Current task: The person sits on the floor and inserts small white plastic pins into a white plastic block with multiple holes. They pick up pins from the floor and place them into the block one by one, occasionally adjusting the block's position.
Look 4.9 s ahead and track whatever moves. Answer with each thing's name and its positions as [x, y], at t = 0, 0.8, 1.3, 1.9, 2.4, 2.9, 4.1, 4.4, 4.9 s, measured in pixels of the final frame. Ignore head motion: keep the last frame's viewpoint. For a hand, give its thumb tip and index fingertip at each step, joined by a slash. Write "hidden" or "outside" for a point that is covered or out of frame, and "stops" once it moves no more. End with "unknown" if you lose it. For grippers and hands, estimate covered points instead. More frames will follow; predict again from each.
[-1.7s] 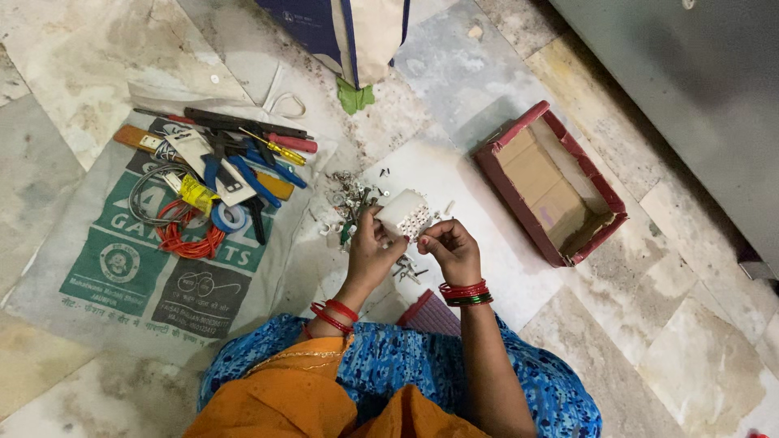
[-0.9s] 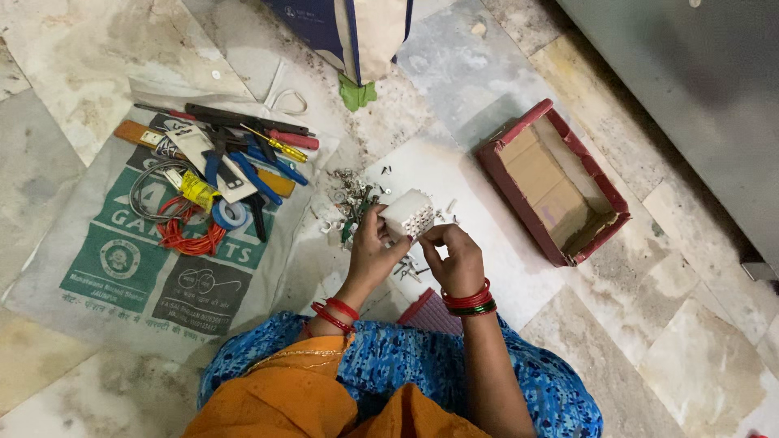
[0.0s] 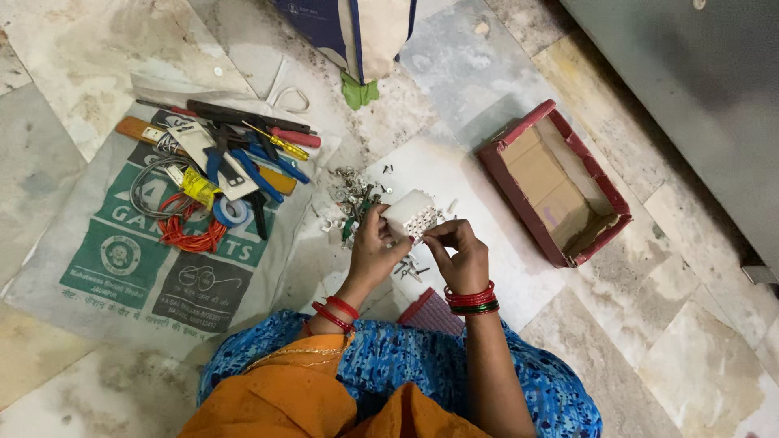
white plastic block with holes: [413, 215] [411, 218] [407, 217] [415, 222] [414, 225] [415, 230] [417, 230] [400, 216] [379, 208]
left hand: [408, 239]/[394, 209] [408, 241]/[395, 211] [405, 236]/[393, 209] [409, 244]/[404, 212] [407, 250]/[401, 211] [397, 239]/[408, 211] [399, 235]/[411, 209] [384, 230]/[390, 202] [368, 218]/[370, 195]
right hand: [425, 237]/[438, 231] [424, 239]/[437, 236] [432, 236]/[440, 232] [437, 227]/[445, 210] [438, 228]/[438, 211] [486, 221]/[492, 206] [444, 231]/[446, 218] [465, 223]/[466, 218] [452, 233]/[449, 222]

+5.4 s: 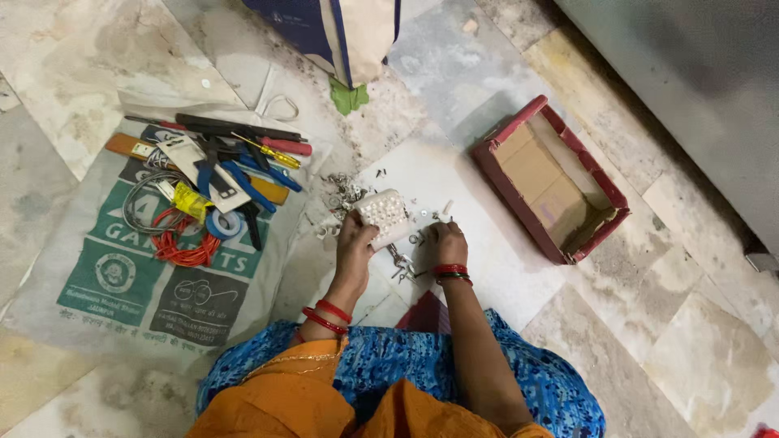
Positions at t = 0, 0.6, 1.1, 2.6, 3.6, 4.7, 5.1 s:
small white plastic pin: [436, 220] [431, 220] [407, 225] [402, 227] [406, 228] [404, 230] [401, 233]
right hand: [432, 231]/[433, 228] [429, 229]/[432, 223] [411, 229]/[417, 223] [409, 230]/[420, 226] [411, 233]/[414, 230] stops

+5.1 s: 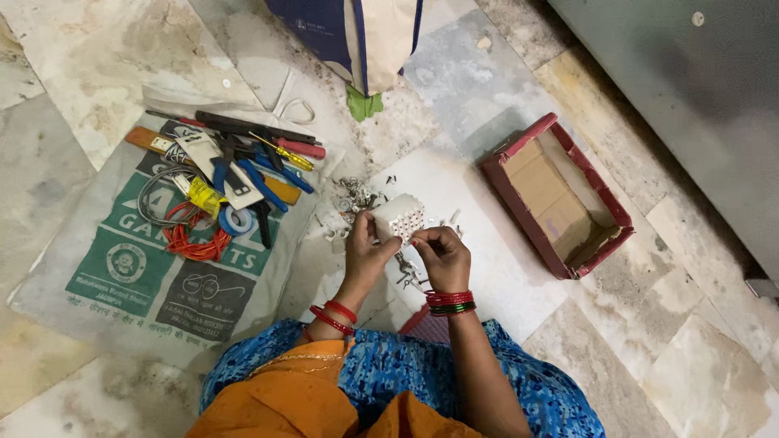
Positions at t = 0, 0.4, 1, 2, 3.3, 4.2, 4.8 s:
white plastic block with holes: [399, 219] [399, 217] [374, 215] [383, 219] [386, 221] stops
small white plastic pin: hidden hidden [453, 230] [423, 230] [410, 227] stops
left hand: [397, 238]/[384, 218] [397, 238]/[384, 215] [372, 229]/[356, 213] [379, 232]/[369, 219] [382, 231]/[373, 217] [390, 233]/[377, 216] [391, 234]/[379, 218]
right hand: [415, 241]/[418, 239] [415, 237]/[418, 235] [458, 235]/[460, 231] [436, 231]/[436, 227] [413, 236]/[415, 231] stops

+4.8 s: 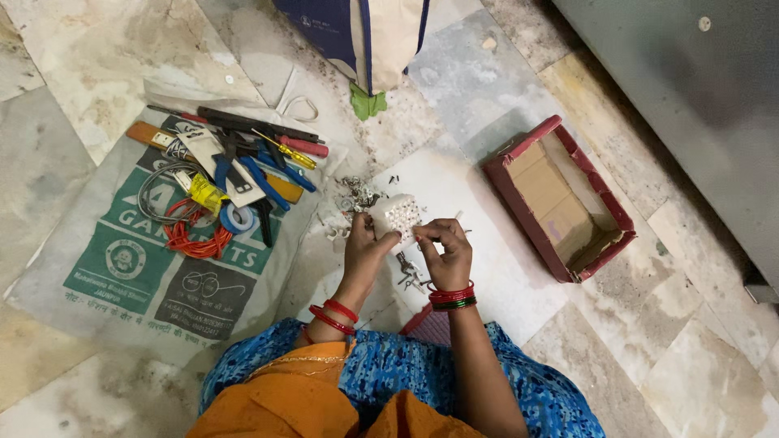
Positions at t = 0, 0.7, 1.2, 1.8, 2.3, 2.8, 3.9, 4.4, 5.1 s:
right hand: [418, 237]/[418, 228] [422, 236]/[425, 232] [479, 224]/[478, 221] [445, 235]/[444, 229] [449, 225]/[449, 221] [439, 227]/[436, 220] [393, 311]/[393, 306] [377, 394]/[373, 385] [421, 320]/[420, 312]

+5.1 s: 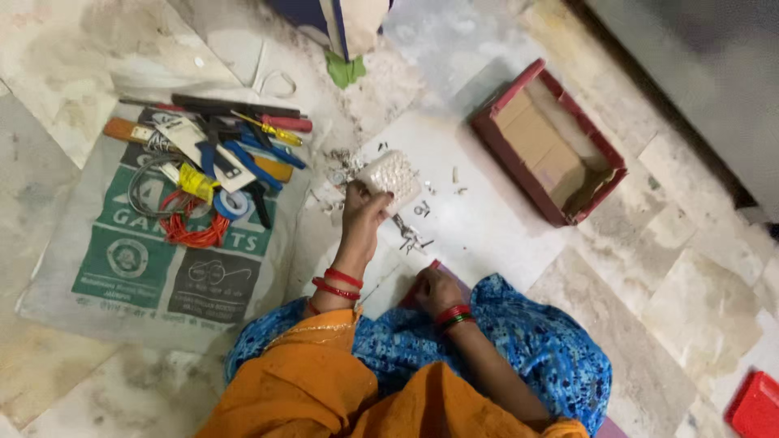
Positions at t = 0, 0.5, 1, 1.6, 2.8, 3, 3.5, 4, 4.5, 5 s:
white plastic block with holes: [391, 179] [392, 178] [399, 193] [410, 201] [414, 205] stops
small white plastic pin: hidden hidden [439, 241] [446, 227] [443, 218] stops
left hand: [387, 196]/[376, 178] [390, 196]/[378, 177] [395, 209]/[382, 188] [405, 216]/[397, 199] [412, 220]/[400, 201] stops
right hand: [423, 284]/[422, 276] [411, 304]/[414, 291] [446, 242]/[443, 235] [448, 229]/[449, 221] [445, 220]/[457, 215] [444, 221]/[455, 217] [443, 221]/[456, 219] [444, 223]/[456, 221] [443, 224]/[454, 221] [447, 223]/[449, 217]

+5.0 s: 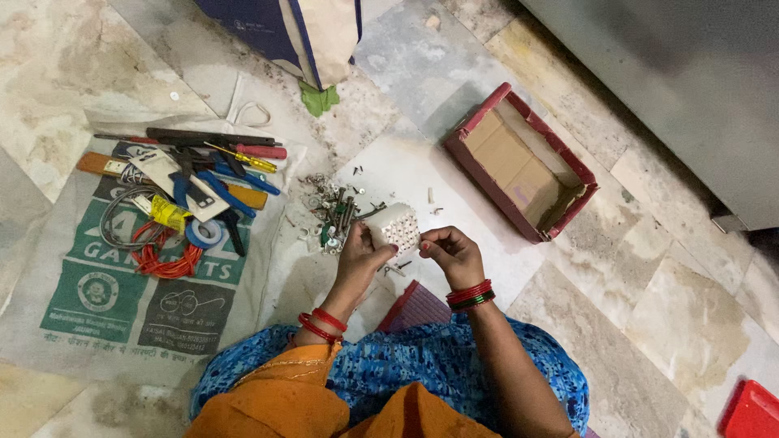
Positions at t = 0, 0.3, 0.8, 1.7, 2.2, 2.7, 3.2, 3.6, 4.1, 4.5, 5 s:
white plastic block with holes: [394, 229] [395, 231] [393, 233] [347, 201] [352, 206] [354, 204] [364, 209] [381, 217] [383, 222] stops
small white plastic pin: hidden hidden hidden hidden hidden hidden [416, 234] [408, 242] [403, 243] stops
left hand: [392, 249]/[380, 223] [395, 251]/[382, 224] [391, 250]/[381, 222] [343, 212]/[332, 198] [348, 218]/[342, 201] [350, 214]/[344, 201] [362, 217]/[352, 205] [379, 230]/[369, 215] [385, 241]/[370, 220] [380, 236]/[368, 223] [382, 238]/[368, 228]
right hand: [425, 245]/[426, 239] [424, 246]/[427, 242] [426, 245]/[428, 242] [397, 226]/[400, 217] [398, 228]/[401, 220] [401, 228]/[405, 219] [417, 237]/[421, 232] [415, 250]/[419, 243] [406, 247]/[409, 242] stops

